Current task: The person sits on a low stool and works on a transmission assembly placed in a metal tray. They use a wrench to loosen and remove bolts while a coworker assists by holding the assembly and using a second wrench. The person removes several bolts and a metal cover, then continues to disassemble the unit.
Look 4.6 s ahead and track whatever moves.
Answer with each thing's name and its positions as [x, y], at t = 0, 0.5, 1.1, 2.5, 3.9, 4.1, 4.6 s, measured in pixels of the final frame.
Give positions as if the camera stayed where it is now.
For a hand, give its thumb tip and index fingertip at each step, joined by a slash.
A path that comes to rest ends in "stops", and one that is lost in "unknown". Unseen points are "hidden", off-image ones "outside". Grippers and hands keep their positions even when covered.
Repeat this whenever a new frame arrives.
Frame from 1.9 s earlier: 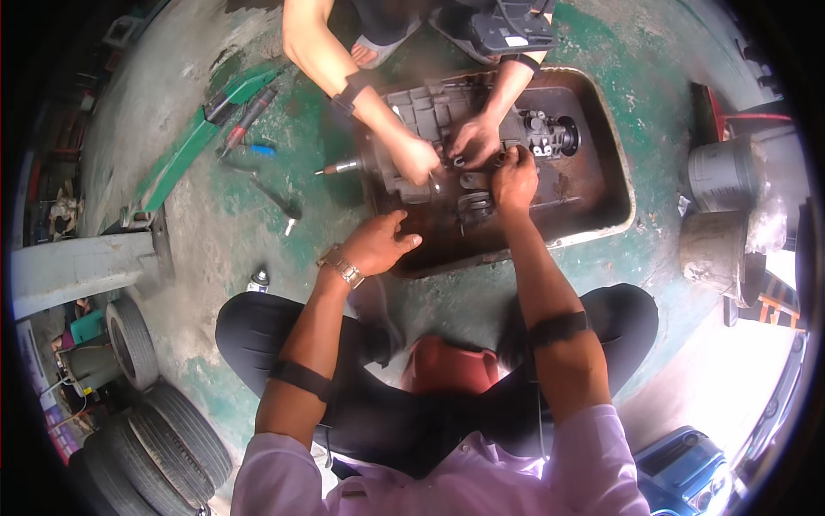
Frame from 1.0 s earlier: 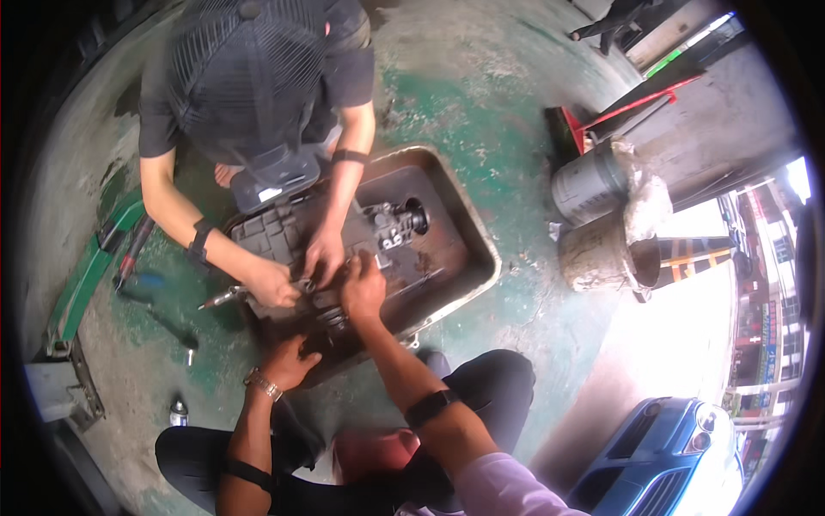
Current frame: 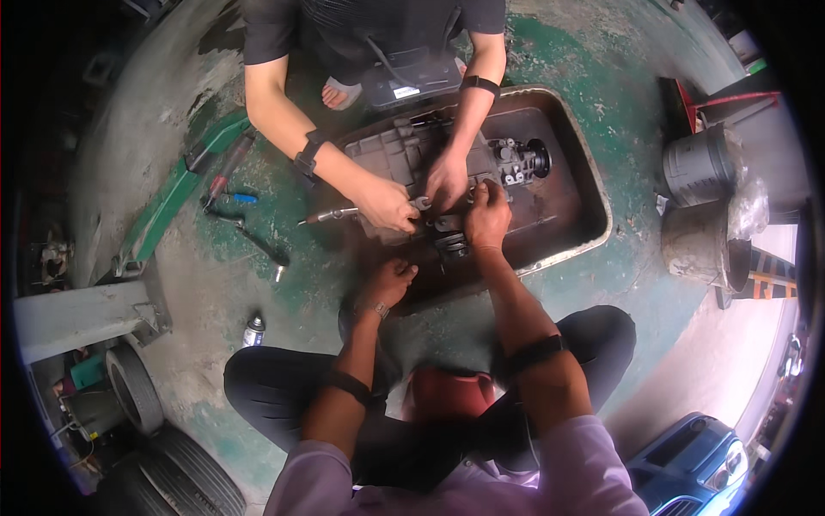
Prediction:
left hand: [415, 268]/[407, 267] [413, 269]/[410, 273] [415, 273]/[409, 275] [415, 278]/[403, 286] stops

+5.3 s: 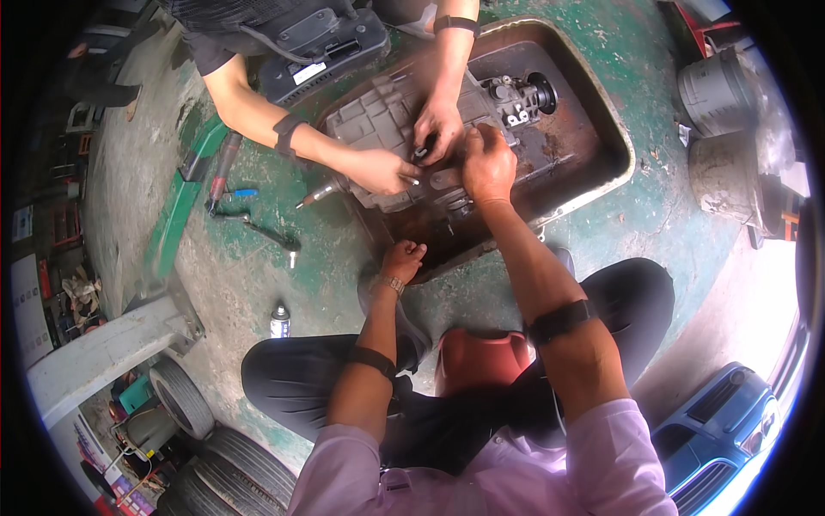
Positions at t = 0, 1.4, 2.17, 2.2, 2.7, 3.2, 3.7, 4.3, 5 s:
gray metal transmission assembly: [423, 133] [410, 151] [418, 164] [416, 164] [410, 166] [413, 166] [410, 167] [409, 168] [426, 173]
left hand: [427, 245]/[418, 254] [425, 241]/[418, 249] [419, 235]/[408, 242] [417, 235]/[409, 241] [421, 231]/[412, 241] [419, 232]/[410, 241] [420, 231]/[412, 239] [419, 232]/[412, 239] [402, 224]/[395, 227]
right hand: [475, 131]/[482, 129] [479, 125]/[485, 124] [487, 114]/[493, 114] [488, 114]/[493, 114] [489, 113]/[491, 118] [487, 114]/[492, 117] [488, 115]/[492, 118] [485, 115]/[492, 118] [511, 148]/[527, 149]

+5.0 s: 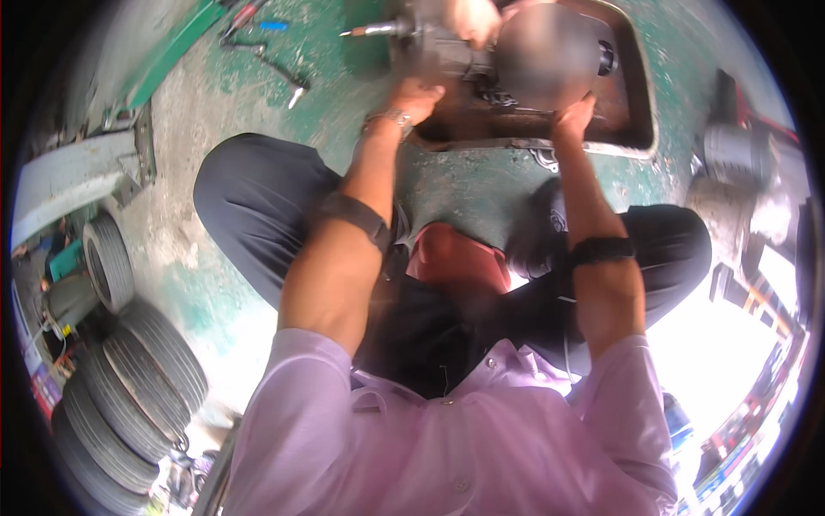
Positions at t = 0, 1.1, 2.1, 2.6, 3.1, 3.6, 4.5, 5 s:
gray metal transmission assembly: [492, 52] [500, 32] stops
left hand: [442, 88]/[428, 94] [415, 87]/[400, 87] [416, 88]/[402, 90] [416, 88]/[403, 90] [416, 88]/[403, 91] [418, 90]/[404, 90] [436, 97]/[421, 101] [438, 91]/[422, 93]
right hand: [571, 73]/[576, 88] [506, 153]/[511, 158] [508, 156]/[510, 158] [504, 153]/[506, 156] [502, 152]/[505, 155] [500, 151]/[503, 155] [496, 150]/[498, 155] [505, 156]/[506, 162]

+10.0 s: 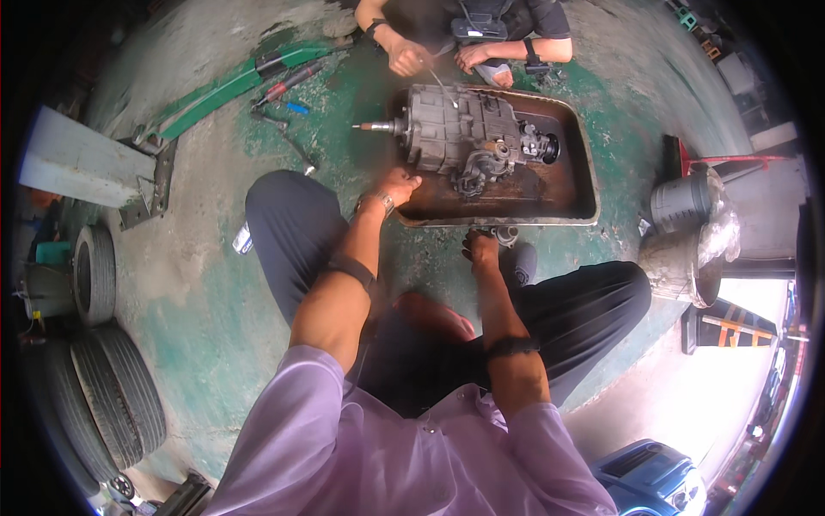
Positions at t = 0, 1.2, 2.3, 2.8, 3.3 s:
left hand: [418, 179]/[405, 179] [344, 131]/[348, 142] [343, 134]/[354, 147] [346, 139]/[354, 144] [339, 136]/[348, 146]
right hand: [470, 228]/[468, 229] [492, 145]/[497, 148] [497, 124]/[506, 111] [509, 144]/[514, 147] [491, 148]/[502, 145]

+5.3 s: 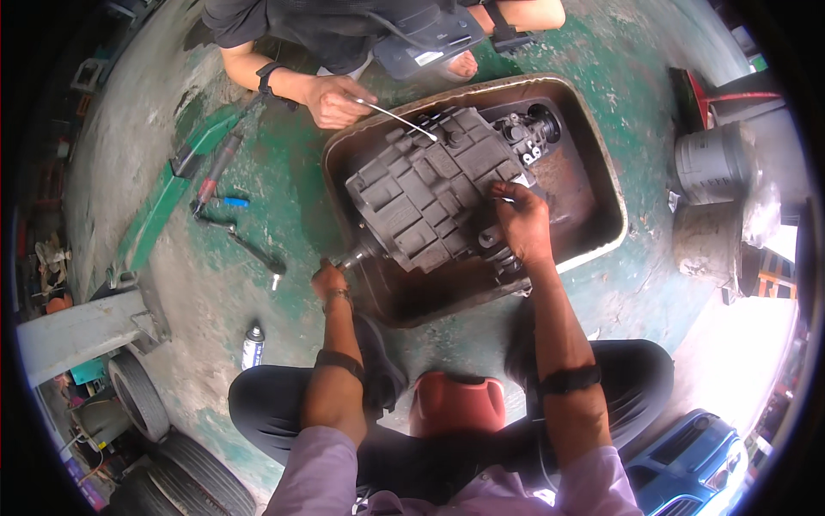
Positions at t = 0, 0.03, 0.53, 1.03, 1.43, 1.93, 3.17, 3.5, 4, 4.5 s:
gray metal transmission assembly: [445, 187] [445, 186] [445, 188] [445, 189] [443, 193] [441, 192] [443, 206] [441, 206] [442, 203] [441, 198]
left hand: [320, 259]/[340, 266] [318, 257]/[336, 266] [314, 247]/[326, 261] [307, 246]/[319, 255] [303, 235]/[309, 244] [403, 230]/[358, 234] [398, 233]/[359, 217] [400, 234]/[359, 217] [398, 234]/[363, 219] [396, 236]/[367, 220]
right hand: [503, 200]/[500, 186] [504, 201]/[500, 189] [508, 204]/[499, 194] [507, 208]/[501, 200] [505, 216]/[496, 204] [495, 209]/[492, 196] [493, 200]/[493, 187] [490, 198]/[491, 191] stops

